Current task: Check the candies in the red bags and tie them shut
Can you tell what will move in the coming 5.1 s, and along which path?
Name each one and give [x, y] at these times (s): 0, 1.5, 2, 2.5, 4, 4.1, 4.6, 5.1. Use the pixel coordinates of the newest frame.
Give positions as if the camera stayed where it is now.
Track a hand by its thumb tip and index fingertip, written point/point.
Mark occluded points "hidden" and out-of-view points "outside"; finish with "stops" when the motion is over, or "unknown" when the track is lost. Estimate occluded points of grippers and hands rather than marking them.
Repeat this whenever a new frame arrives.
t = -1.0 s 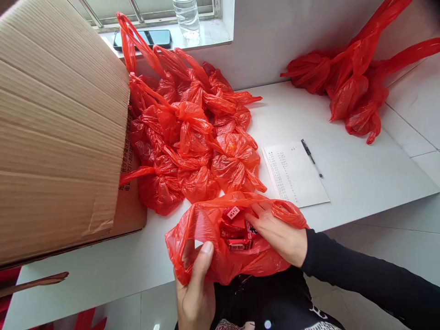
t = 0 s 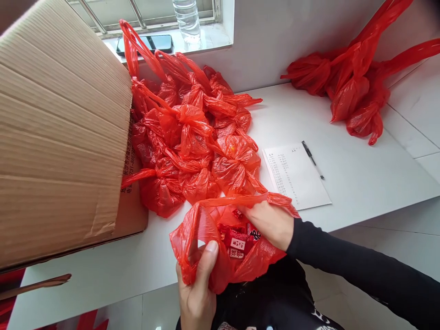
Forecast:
red plastic bag of candies: [232, 242] [242, 244] [248, 243] [262, 240] [242, 239] [244, 242] [251, 235] [248, 222]
left hand: [212, 245]/[213, 249] [210, 246]/[199, 241] unknown
right hand: [248, 215]/[241, 213] [306, 225]/[296, 193] unknown

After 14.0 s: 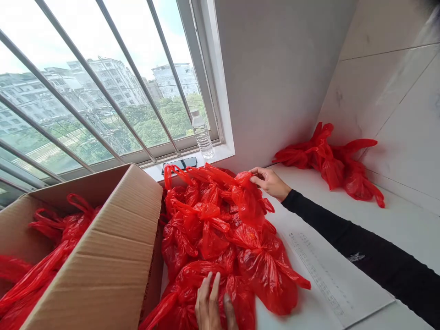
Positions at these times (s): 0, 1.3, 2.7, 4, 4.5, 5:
red plastic bag of candies: [249, 200] [242, 212] stops
red plastic bag of candies: [294, 156] [294, 156] [294, 156] [294, 156] [291, 151] [298, 227]
left hand: [220, 291]/[217, 275] [191, 222]/[180, 213] outside unknown
right hand: [248, 177]/[246, 177] [258, 222]/[254, 217] [238, 319]/[219, 293] [272, 178]/[274, 174] [287, 150]/[289, 148] [315, 214]/[295, 202]

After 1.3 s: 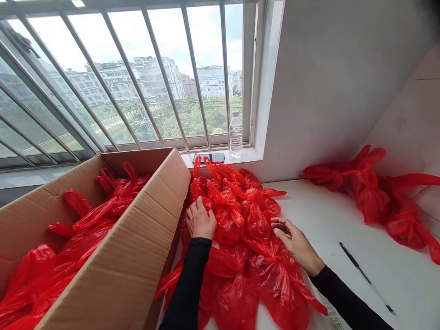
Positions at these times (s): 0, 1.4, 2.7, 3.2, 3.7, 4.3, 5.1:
red plastic bag of candies: [324, 176] [324, 176] [324, 176] [327, 167] [332, 235] outside outside
left hand: [211, 209]/[204, 198] outside/[194, 312] unknown
right hand: [276, 228]/[271, 222] [239, 309]/[226, 279] [298, 190]/[300, 187] [321, 166]/[324, 163] [349, 235]/[326, 217] outside outside

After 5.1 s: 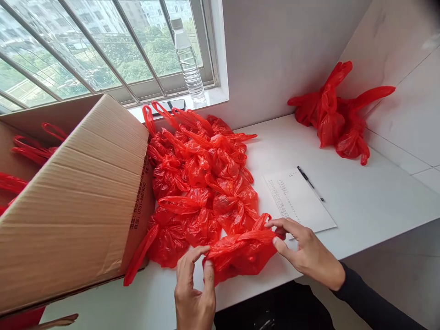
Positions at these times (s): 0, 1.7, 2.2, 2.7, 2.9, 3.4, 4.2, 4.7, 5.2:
red plastic bag of candies: [242, 253] [229, 271] [239, 254] [236, 266] [231, 267] [228, 269] [227, 274] [229, 274] [232, 274]
left hand: [211, 263]/[209, 250] [209, 276]/[194, 278] [230, 295]/[226, 289] [227, 284]/[210, 288] [221, 272]/[210, 275] [207, 267]/[205, 270] [207, 280]/[204, 270] [209, 276]/[212, 270] [218, 276]/[219, 268]
right hand: [272, 238]/[265, 229] [256, 286]/[236, 274] [257, 268]/[239, 239] [238, 263]/[239, 267] [242, 260]/[238, 261] [247, 257]/[249, 269] [239, 252]/[237, 257] [251, 256]/[252, 264] [247, 252]/[247, 259]

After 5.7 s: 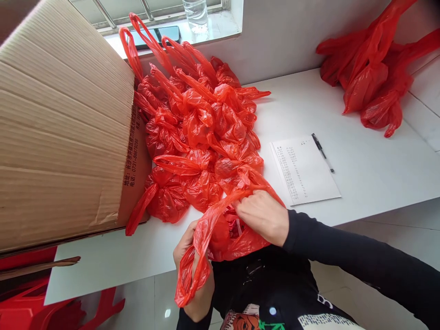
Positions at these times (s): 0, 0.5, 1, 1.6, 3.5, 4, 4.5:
red plastic bag of candies: [230, 229] [240, 230] [241, 228] [244, 225] [243, 227] [245, 234] [238, 235]
left hand: [211, 230]/[212, 221] [225, 231]/[227, 219] [220, 230]/[226, 220] [224, 224]/[227, 217] [222, 223]/[225, 222] [226, 226]/[224, 216] [221, 227]/[222, 216]
right hand: [247, 212]/[244, 215] [258, 219]/[252, 220] [277, 212]/[263, 217] [264, 212]/[261, 213] [258, 209]/[253, 209] [263, 232]/[258, 230] [244, 226]/[238, 220]

